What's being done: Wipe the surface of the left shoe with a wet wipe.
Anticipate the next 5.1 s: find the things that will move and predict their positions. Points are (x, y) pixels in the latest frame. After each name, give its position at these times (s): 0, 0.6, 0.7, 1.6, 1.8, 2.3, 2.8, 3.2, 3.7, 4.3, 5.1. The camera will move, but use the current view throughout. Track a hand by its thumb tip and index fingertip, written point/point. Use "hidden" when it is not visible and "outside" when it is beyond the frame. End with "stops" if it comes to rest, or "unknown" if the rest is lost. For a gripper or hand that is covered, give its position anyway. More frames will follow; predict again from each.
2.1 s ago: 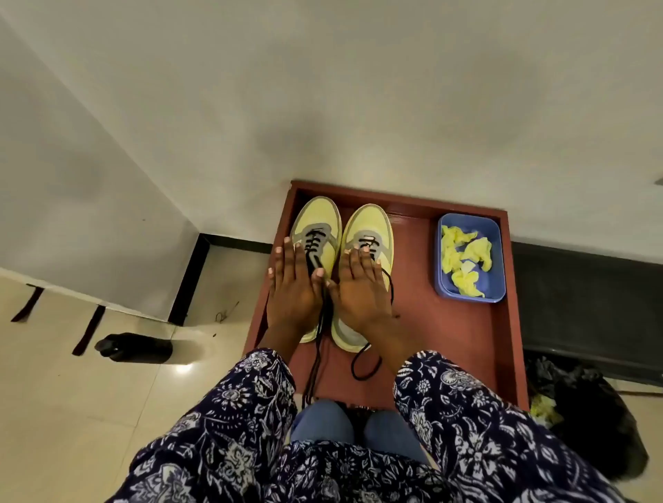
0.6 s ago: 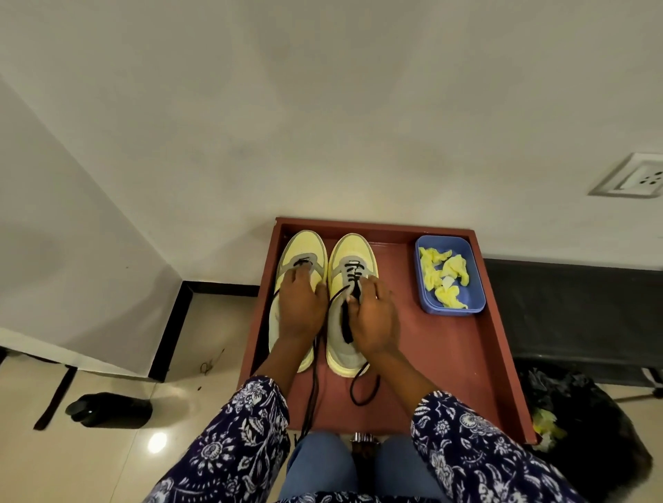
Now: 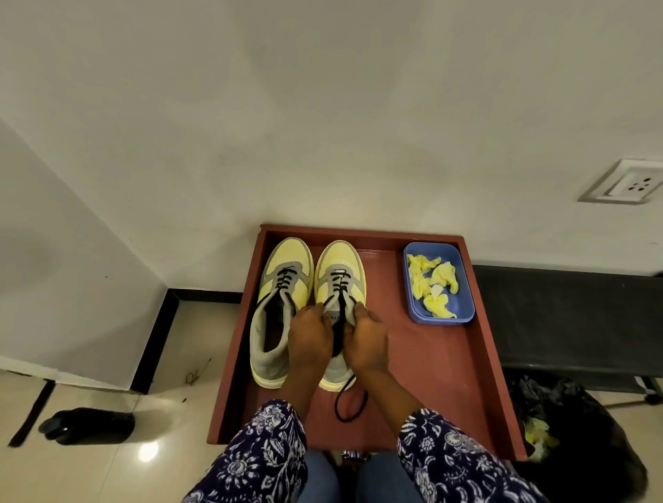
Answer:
yellow and grey sneaker with black laces: (339, 311) (380, 316) stops
crumpled yellow wet wipe: (438, 305) (438, 305) (438, 305) (438, 305) (449, 300) (440, 300) (438, 282) (396, 282) (325, 311) (313, 377) (325, 361)
left hand: (321, 311)/(324, 313) (364, 316)/(366, 312) (368, 317)/(370, 312) (432, 285)/(431, 270) (443, 289)/(446, 272) (431, 309)/(436, 292) (429, 290)/(431, 271) (384, 282)/(388, 273) (304, 297)/(308, 291) (283, 336)/(279, 332) (314, 347)/(306, 340)
right hand: (353, 323)/(352, 312) (395, 322)/(395, 314) (399, 322)/(398, 315) (445, 284)/(452, 278) (448, 291)/(456, 281) (439, 297)/(437, 290) (450, 279)/(445, 279) (387, 285)/(388, 278) (321, 308)/(324, 304) (316, 369)/(317, 370) (324, 358)/(327, 356)

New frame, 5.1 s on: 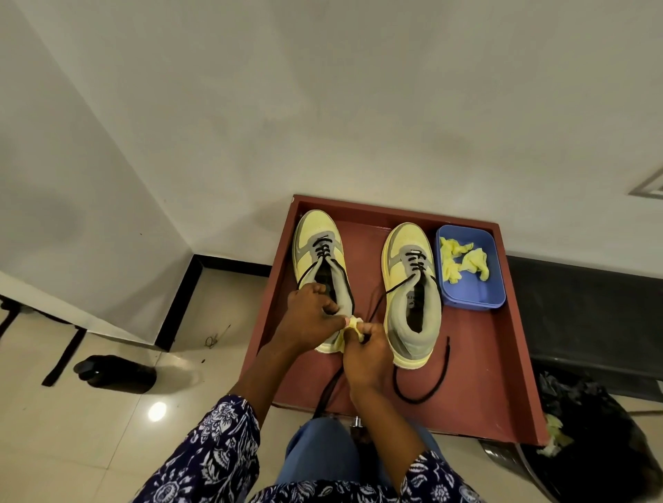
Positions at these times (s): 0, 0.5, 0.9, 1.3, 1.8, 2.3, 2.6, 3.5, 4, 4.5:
crumpled yellow wet wipe: (352, 330) (348, 343) (355, 342) (362, 332) (346, 330) (338, 336) (346, 331) (351, 305) (350, 293) (341, 337)
left hand: (345, 314)/(336, 308) (360, 301)/(354, 293) (319, 299)/(325, 292) (313, 313)/(311, 308) (334, 323)/(330, 319) (331, 319)/(331, 307) (330, 321)/(330, 312) (331, 323)/(331, 320) (331, 323)/(331, 316) (332, 323)/(330, 309)
right hand: (352, 326)/(355, 325) (349, 333)/(351, 335) (359, 334)/(362, 335) (366, 327)/(371, 323) (346, 329)/(351, 316) (340, 341)/(344, 330) (348, 334)/(351, 324) (351, 319)/(350, 301) (355, 297)/(350, 283) (348, 339)/(346, 330)

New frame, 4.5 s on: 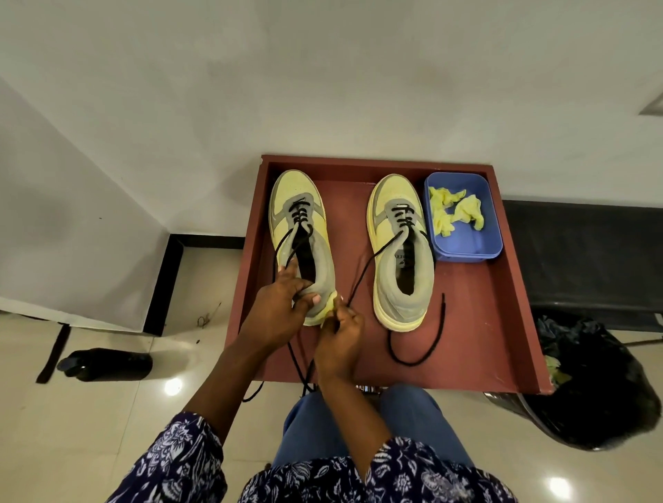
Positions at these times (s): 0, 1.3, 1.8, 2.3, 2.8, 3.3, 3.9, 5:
crumpled yellow wet wipe: (327, 307) (327, 290) (318, 297) (316, 243) (323, 303) (332, 249) (322, 297) (323, 274)
left hand: (315, 294)/(313, 279) (305, 296)/(309, 277) (308, 294)/(309, 276) (306, 295)/(307, 278) (316, 298)/(306, 268) (311, 301)/(309, 273) (306, 313)/(304, 284) (303, 301)/(305, 279)
right hand: (336, 308)/(333, 299) (327, 297)/(324, 279) (317, 307)/(317, 284) (320, 246)/(315, 231) (323, 312)/(322, 294) (332, 252)/(329, 240) (320, 306)/(319, 288) (327, 278)/(322, 261)

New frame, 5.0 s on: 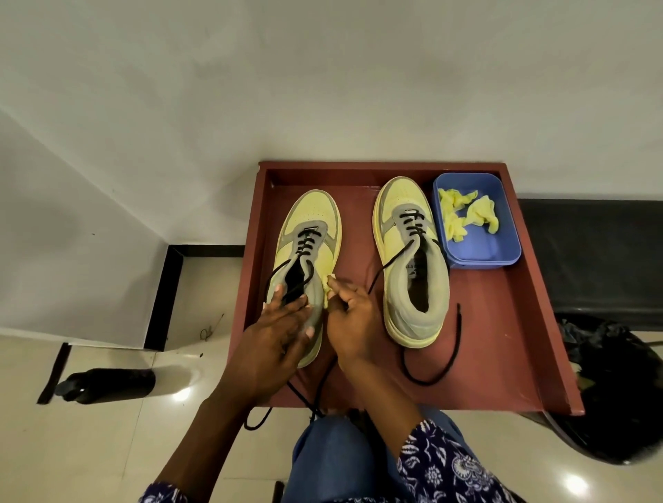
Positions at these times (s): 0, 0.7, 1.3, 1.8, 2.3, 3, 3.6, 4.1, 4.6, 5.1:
yellow and grey sneaker with black laces: (304, 275) (306, 282) (305, 290) (304, 290) (306, 290) (303, 289) stops
crumpled yellow wet wipe: (328, 289) (329, 291) (326, 274) (320, 280) (337, 270) (327, 203) (337, 249) (315, 201) (286, 230) (278, 244)
left hand: (309, 325)/(310, 297) (299, 289)/(312, 275) (295, 300)/(311, 283) (295, 298)/(307, 278) (293, 299)/(313, 281) (297, 298)/(313, 281) (295, 297)/(313, 280) (295, 297)/(312, 281) (294, 295)/(309, 276) (295, 289)/(307, 275)
right hand: (333, 293)/(327, 275) (332, 301)/(327, 280) (335, 283)/(329, 264) (320, 285)/(316, 270) (342, 279)/(340, 263) (339, 209)/(328, 197) (339, 257)/(332, 259) (328, 204)/(314, 190) (300, 225)/(280, 227) (290, 237)/(273, 239)

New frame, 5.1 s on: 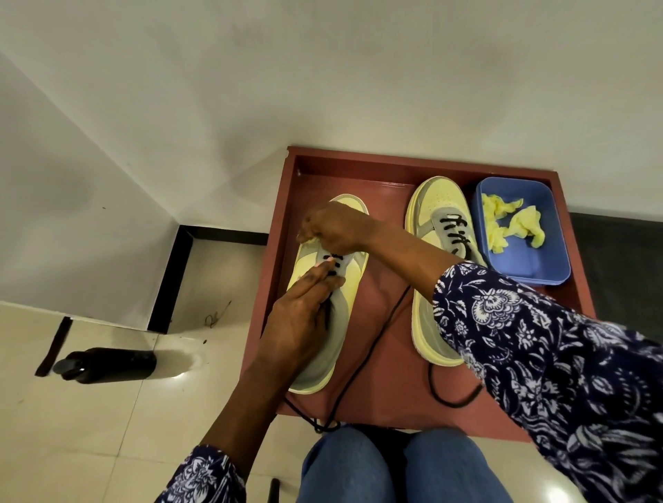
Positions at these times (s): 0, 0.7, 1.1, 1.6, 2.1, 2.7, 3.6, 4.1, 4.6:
crumpled yellow wet wipe: (304, 239) (350, 195) (322, 210) (308, 227) (322, 206) (346, 234) (314, 224) (335, 192) (366, 253)
right hand: (317, 232)/(297, 232) (366, 200)/(345, 185) (343, 216)/(318, 203) (325, 226)/(301, 227) (344, 207)/(316, 197) (354, 258)/(336, 235) (334, 233)/(317, 220) (352, 191)/(339, 182) (373, 267)/(363, 243)

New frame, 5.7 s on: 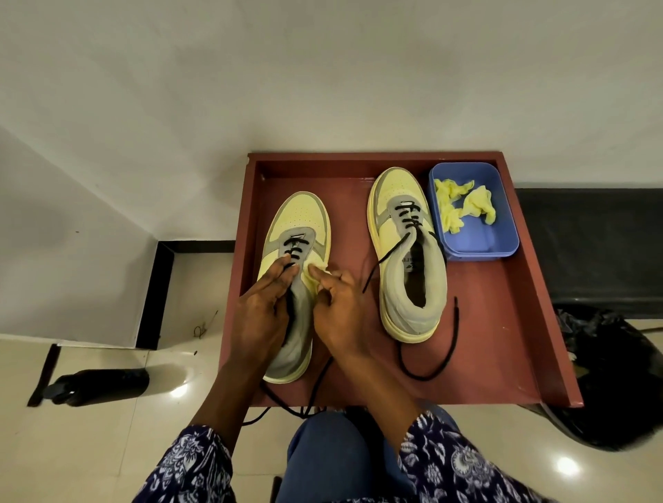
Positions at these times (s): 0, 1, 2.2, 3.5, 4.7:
yellow and grey sneaker with black laces: (292, 284) (290, 281) (301, 253) stops
crumpled yellow wet wipe: (314, 275) (327, 229) (337, 273) (326, 326) (337, 286)
left hand: (280, 291)/(289, 264) (282, 286)/(292, 261) (293, 249)/(302, 226) (295, 248)/(303, 226) (297, 249)/(307, 230)
right hand: (323, 290)/(312, 265) (332, 247)/(326, 230) (338, 291)/(331, 263) (322, 337)/(314, 330) (337, 296)/(335, 278)

